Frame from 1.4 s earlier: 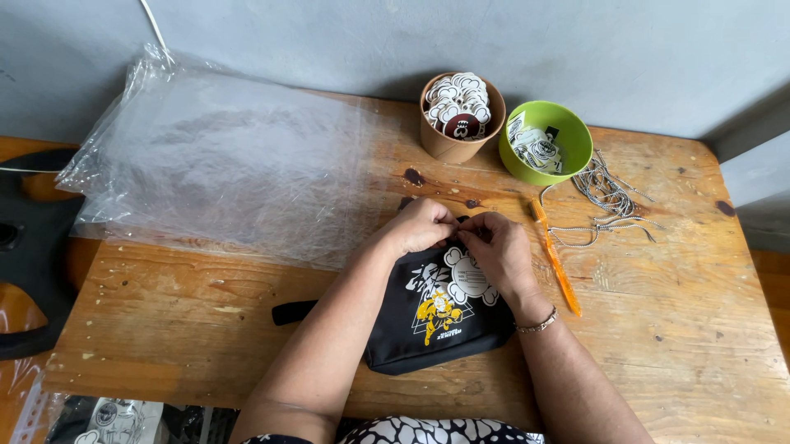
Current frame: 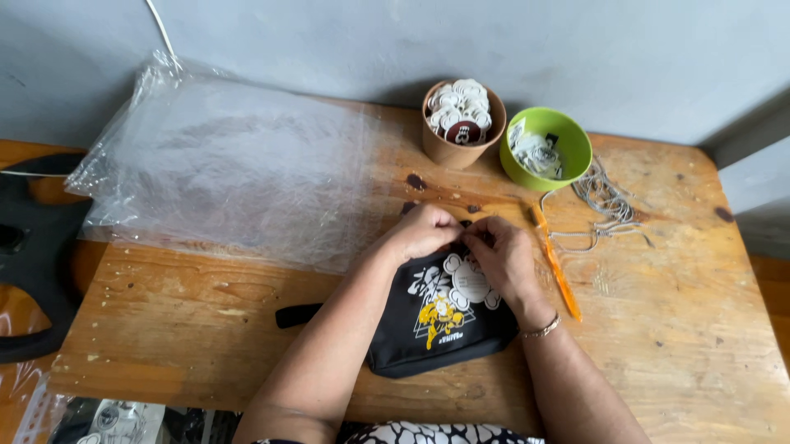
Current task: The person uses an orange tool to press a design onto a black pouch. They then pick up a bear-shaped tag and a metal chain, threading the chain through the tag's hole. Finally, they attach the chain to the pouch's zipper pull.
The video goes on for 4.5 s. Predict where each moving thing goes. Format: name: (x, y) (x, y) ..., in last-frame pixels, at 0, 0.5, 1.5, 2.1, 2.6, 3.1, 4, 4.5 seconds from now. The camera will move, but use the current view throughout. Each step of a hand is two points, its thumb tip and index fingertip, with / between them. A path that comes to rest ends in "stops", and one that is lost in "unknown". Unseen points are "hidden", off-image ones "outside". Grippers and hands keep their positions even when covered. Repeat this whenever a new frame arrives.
left hand: (463, 234)/(465, 237) (459, 235)/(458, 237) (452, 239)/(461, 237) (465, 240)/(465, 236) (466, 240)/(465, 237) (465, 237)/(464, 236) (466, 240)/(471, 233) (481, 279)/(467, 261)
right hand: (467, 232)/(468, 229) (465, 236)/(466, 232) (461, 236)/(470, 230) (473, 235)/(469, 230) (478, 237)/(474, 233) (474, 243)/(469, 237) (487, 250)/(478, 236) (510, 250)/(501, 248)

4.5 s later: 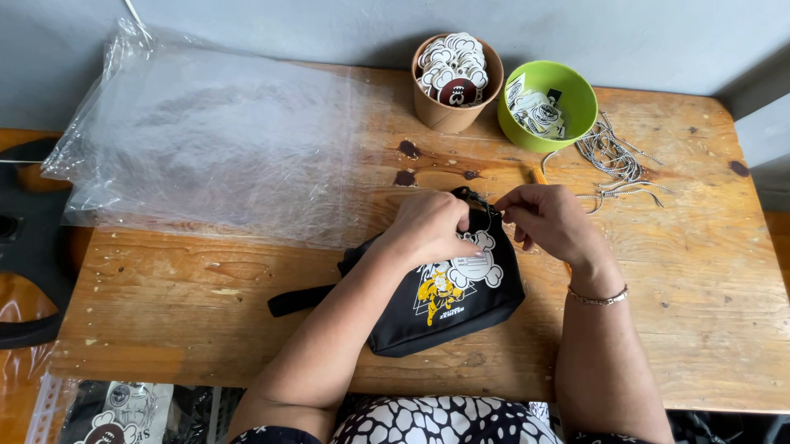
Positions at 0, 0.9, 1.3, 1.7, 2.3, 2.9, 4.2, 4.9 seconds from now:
brown and white bear-shaped tag: (473, 260) (480, 256) (483, 229) (487, 238) (499, 229) (498, 205) (501, 225) (481, 257)
short metal ball chain: (489, 215) (491, 209) (494, 188) (499, 193) (492, 205) (485, 218) (475, 201) hidden
left hand: (478, 247)/(464, 229) (485, 239)/(475, 233) (484, 214)/(473, 212) (485, 217)/(485, 211) (479, 214)/(481, 205) (476, 187)/(475, 190) (474, 200)/(476, 187) (464, 222)/(471, 207)
right hand: (510, 216)/(500, 214) (503, 214)/(496, 208) (486, 226)/(486, 212) (488, 237)/(487, 218) (495, 208)/(496, 200) (486, 220)/(481, 203) (490, 236)/(484, 222) (462, 243)/(462, 205)

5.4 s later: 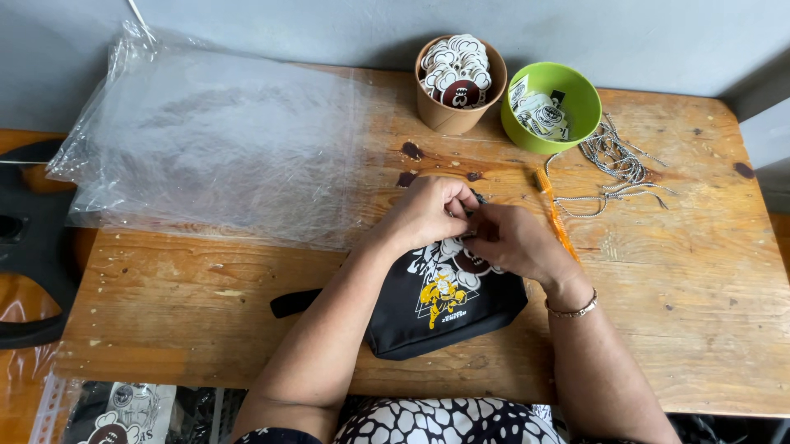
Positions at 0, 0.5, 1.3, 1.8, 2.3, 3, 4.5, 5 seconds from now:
brown and white bear-shaped tag: (472, 259) (478, 264) (482, 261) (482, 262) (484, 270) (483, 269) (480, 253) (481, 254)
short metal ball chain: hidden (462, 210) (480, 199) (496, 208) (496, 215) (498, 214) hidden hidden
left hand: (463, 226)/(476, 209) (461, 183)/(461, 174) (467, 202)/(468, 201) (474, 212)/(462, 214) (475, 222)/(473, 228) (477, 225)/(472, 227) (466, 205)/(469, 194) (467, 206)/(471, 192)
right hand: (470, 245)/(468, 232) (461, 225)/(464, 221) (475, 225)/(471, 215) (480, 226)/(477, 220) (481, 236)/(476, 231) (482, 235)/(477, 231) (476, 211)/(477, 211) (478, 211)/(478, 209)

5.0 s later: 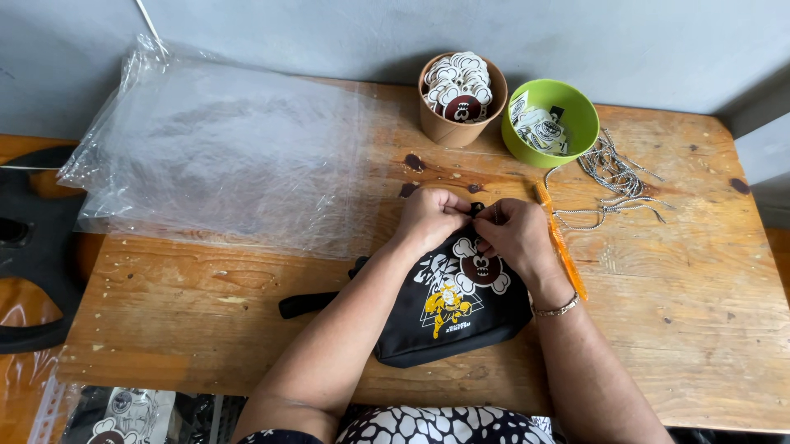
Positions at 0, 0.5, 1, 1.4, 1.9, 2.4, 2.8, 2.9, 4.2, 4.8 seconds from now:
left hand: (468, 219)/(472, 206) (464, 216)/(467, 201) (468, 214)/(466, 206) (466, 218)/(468, 217) (459, 218)/(457, 230) (459, 218)/(467, 221) (459, 220)/(465, 221) (458, 221)/(465, 221) (468, 216)/(465, 216) (467, 209)/(470, 209)
right hand: (479, 224)/(478, 223) (474, 222)/(474, 221) (470, 221)/(469, 217) (465, 223)/(466, 219) (460, 227)/(463, 222) (462, 223)/(466, 218) (462, 225)/(467, 223) (462, 226)/(465, 221) (480, 245)/(475, 224) (483, 243)/(479, 227)

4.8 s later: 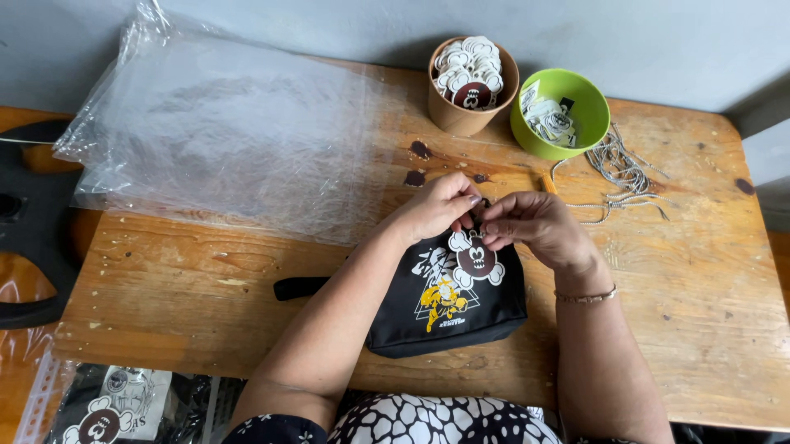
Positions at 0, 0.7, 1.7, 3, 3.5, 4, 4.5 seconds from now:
short metal ball chain: (478, 224) (483, 218) hidden hidden hidden (477, 200) (482, 203)
left hand: (475, 199)/(477, 199) (487, 217)/(489, 196) (481, 206)/(478, 200) (480, 202)/(480, 196) (461, 209)/(467, 191) (470, 198)/(475, 186) (487, 189)/(492, 183)
right hand: (489, 234)/(486, 217) (488, 221)/(486, 205) (467, 231)/(479, 212) (472, 214)/(475, 200) (470, 209)/(470, 207) (477, 209)/(473, 214) (479, 212)/(478, 216)

